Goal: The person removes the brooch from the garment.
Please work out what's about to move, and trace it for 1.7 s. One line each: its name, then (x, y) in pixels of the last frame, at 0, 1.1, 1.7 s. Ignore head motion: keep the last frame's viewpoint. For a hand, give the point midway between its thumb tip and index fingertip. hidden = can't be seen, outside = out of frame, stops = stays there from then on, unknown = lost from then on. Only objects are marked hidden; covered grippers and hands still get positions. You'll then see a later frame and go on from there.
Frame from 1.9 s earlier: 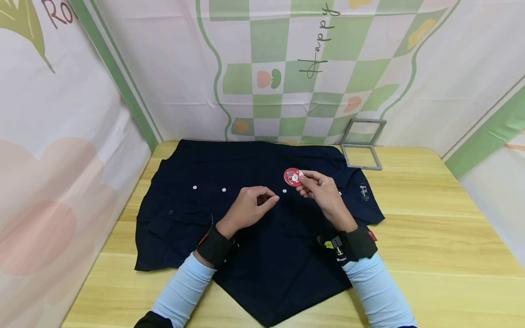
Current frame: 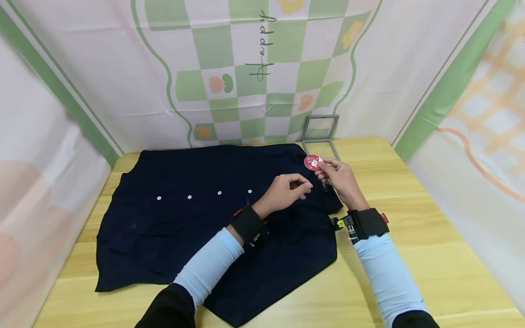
round red brooch: (313, 162) (322, 145) (324, 152)
left hand: (321, 186) (332, 172) (334, 176)
right hand: (329, 160) (338, 143) (339, 148)

